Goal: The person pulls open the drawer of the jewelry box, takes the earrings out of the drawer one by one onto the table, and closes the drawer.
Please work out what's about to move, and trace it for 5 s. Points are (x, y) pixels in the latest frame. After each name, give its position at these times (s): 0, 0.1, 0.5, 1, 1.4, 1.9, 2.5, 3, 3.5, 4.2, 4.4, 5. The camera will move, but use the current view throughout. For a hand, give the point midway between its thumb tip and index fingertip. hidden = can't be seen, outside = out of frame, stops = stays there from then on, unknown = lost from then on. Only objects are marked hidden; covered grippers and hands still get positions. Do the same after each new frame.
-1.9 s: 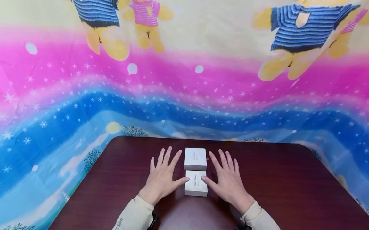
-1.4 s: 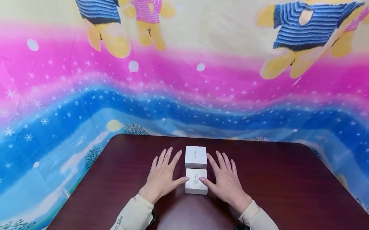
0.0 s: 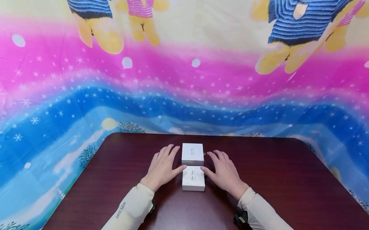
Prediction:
left hand: (184, 156) (184, 156) (184, 155) (185, 152) (186, 150) (187, 151) (188, 151) (190, 151) (189, 152) stops
right hand: (207, 161) (207, 161) (207, 160) (208, 157) (207, 155) stops

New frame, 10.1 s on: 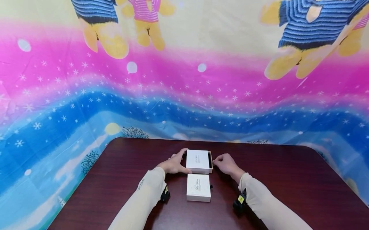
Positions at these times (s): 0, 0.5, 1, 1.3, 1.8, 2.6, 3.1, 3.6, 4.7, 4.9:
right hand: (216, 164) (217, 164) (218, 165) (219, 165) (221, 165) (222, 165) (223, 165) (224, 165) stops

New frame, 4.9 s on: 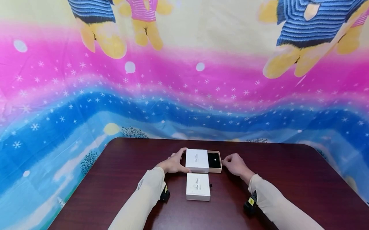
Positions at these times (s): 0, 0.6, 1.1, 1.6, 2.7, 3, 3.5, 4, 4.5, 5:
jewelry box drawer with black lining: (214, 162) (215, 161) (216, 161) (217, 161) (218, 161) (218, 161) (219, 161) (220, 161) (222, 161) (225, 162)
pearl stud earring: hidden hidden hidden (209, 159) (210, 159) (210, 159) (212, 159) (213, 159) (216, 159) (218, 159)
right hand: (225, 165) (226, 165) (228, 165) (229, 164) (232, 164) (232, 164) (234, 164) (235, 163) (237, 164) (240, 164)

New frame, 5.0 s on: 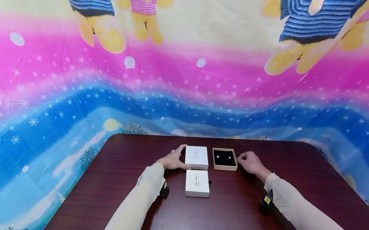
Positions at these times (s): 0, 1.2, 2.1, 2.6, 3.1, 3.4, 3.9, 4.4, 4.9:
right hand: (239, 161) (242, 161) (242, 158) (241, 154) (236, 154) (233, 155) (230, 156) (227, 156) (226, 157)

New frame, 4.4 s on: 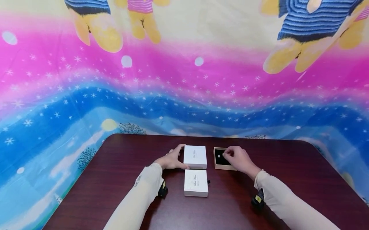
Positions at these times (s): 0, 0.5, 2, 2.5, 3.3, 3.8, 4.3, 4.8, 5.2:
pearl stud earring: (219, 157) (219, 157) hidden hidden hidden hidden hidden hidden (231, 148)
right hand: (226, 155) (224, 156) (222, 158) (221, 158) (222, 156) (223, 155) (225, 154) (228, 152) (233, 151)

